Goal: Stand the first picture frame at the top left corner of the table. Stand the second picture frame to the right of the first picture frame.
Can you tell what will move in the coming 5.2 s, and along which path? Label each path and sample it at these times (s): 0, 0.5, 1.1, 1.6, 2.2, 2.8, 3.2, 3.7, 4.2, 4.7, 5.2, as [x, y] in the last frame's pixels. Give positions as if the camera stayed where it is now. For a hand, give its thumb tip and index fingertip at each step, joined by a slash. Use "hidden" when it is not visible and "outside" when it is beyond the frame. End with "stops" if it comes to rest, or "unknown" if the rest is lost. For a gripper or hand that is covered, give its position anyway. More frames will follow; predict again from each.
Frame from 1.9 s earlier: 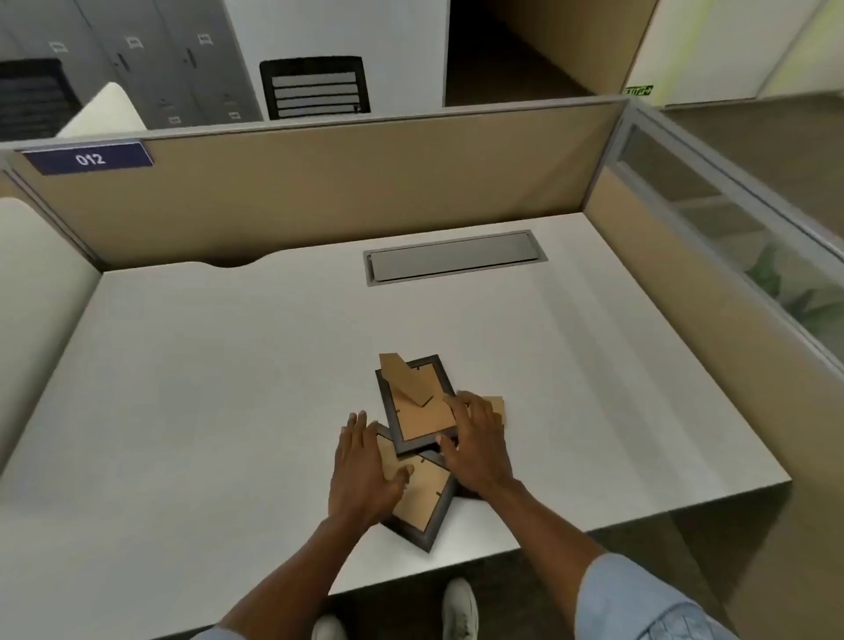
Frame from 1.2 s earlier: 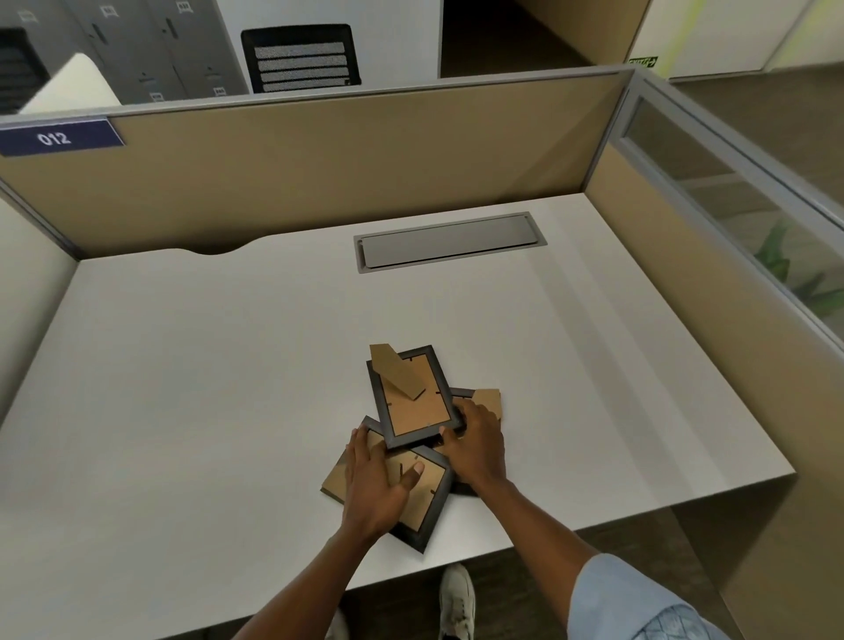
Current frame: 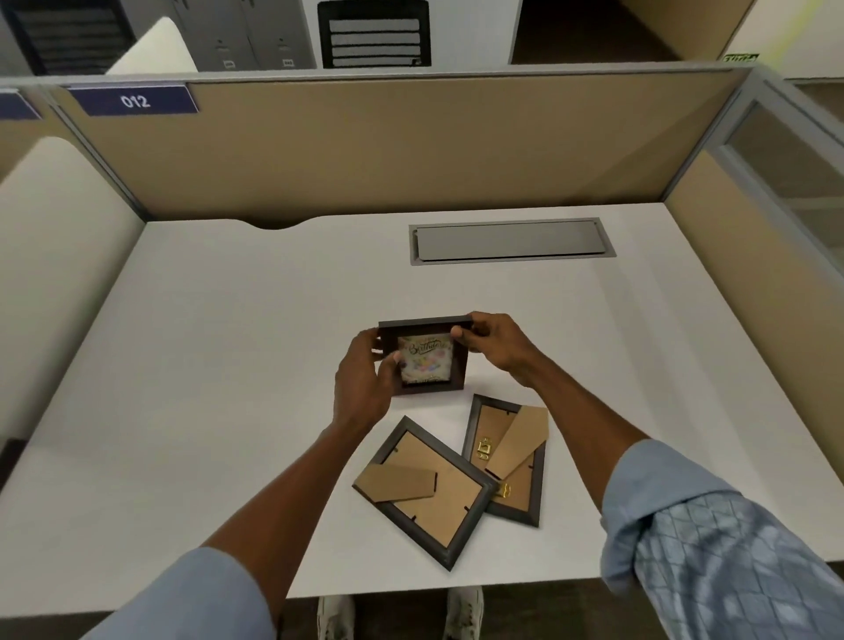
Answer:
brown picture frame with birthday card: [425, 356] [423, 357] [387, 347] [349, 328] [280, 294] [247, 279] stops
left hand: [392, 351]/[383, 336] [376, 351]/[376, 341] [343, 339]/[338, 331] [306, 392]/[260, 367] [247, 407]/[172, 379] [244, 403]/[166, 377] [244, 402]/[164, 375] [249, 405]/[171, 383] [352, 480]/[333, 448] [428, 563]/[413, 512] [413, 591]/[403, 538]
right hand: [451, 326]/[451, 334] [445, 321]/[429, 343] [422, 300]/[396, 320] [379, 278]/[357, 300] [299, 240]/[284, 269] [262, 228]/[251, 256] [279, 246]/[271, 270] [318, 340]/[350, 309] [411, 431]/[418, 400] [430, 453]/[430, 426] [436, 454]/[434, 434]

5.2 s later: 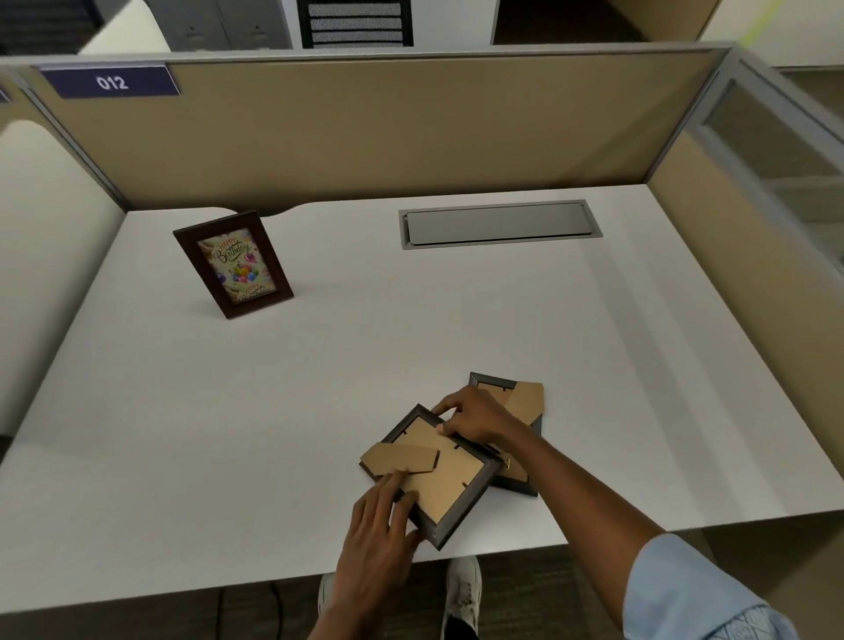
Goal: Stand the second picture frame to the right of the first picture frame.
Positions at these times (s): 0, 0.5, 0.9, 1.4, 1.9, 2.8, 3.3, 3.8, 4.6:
brown picture frame with donut print: [431, 472] [406, 461] [400, 441] [387, 424] [382, 412] [348, 295] [319, 253] [315, 240] [309, 241]
left hand: [420, 563]/[408, 513] [367, 521]/[369, 475] [366, 480]/[363, 460] [340, 436]/[345, 415] [344, 413]/[335, 420] [252, 396]/[204, 372] stops
right hand: [437, 430]/[433, 412] [394, 419]/[396, 411] [391, 387]/[382, 392] [406, 368]/[392, 384] [410, 385]/[395, 389] [376, 258]/[360, 273] [344, 216]/[330, 234] [340, 206]/[326, 225] [359, 217]/[361, 240]

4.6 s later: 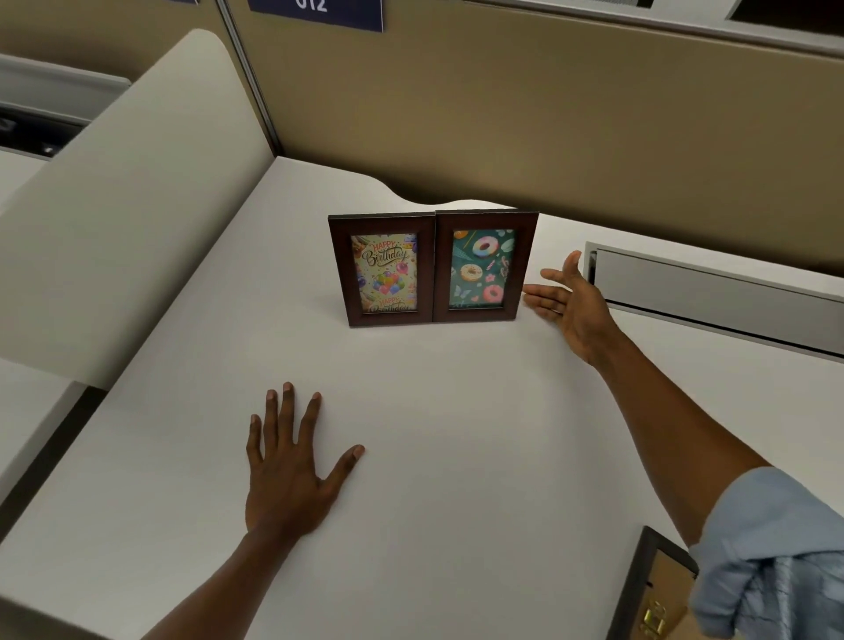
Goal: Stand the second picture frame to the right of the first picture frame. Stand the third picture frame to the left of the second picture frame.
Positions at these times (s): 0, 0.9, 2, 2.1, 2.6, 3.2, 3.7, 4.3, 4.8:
black picture frame with flower print: [659, 594] [659, 594] [646, 638] [646, 639] [646, 624] [660, 598] [673, 592] [610, 524] [468, 463]
left hand: [352, 445]/[312, 392] [575, 624]/[573, 585] outside outside outside outside [708, 634]/[700, 631] [602, 601]/[577, 549] [461, 475]/[459, 444]
right hand: [565, 261]/[540, 279] outside outside outside outside/[740, 609] outside/[797, 592] outside/[795, 604] [781, 557]/[678, 521] [542, 433]/[487, 436]

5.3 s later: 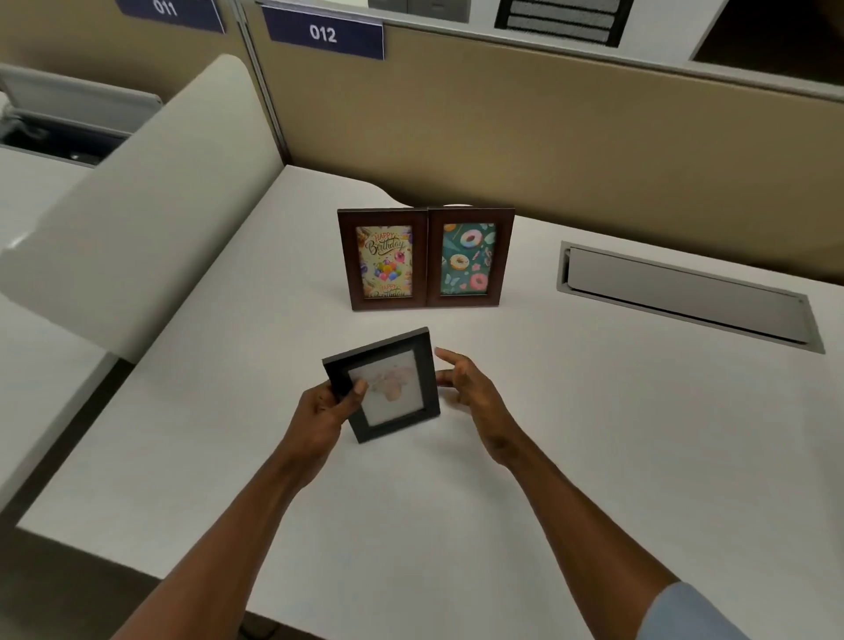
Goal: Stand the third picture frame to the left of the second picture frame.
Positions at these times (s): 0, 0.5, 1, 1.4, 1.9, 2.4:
black picture frame with flower print: [386, 385] [298, 325] [292, 281] [296, 271] stops
left hand: [363, 383]/[376, 374] [270, 317]/[286, 312] [268, 270]/[280, 268] [275, 262]/[288, 259] [279, 259]/[293, 256] [284, 269]/[297, 262]
right hand: [451, 363]/[433, 355] [455, 431]/[479, 384] [443, 437]/[475, 384] stops

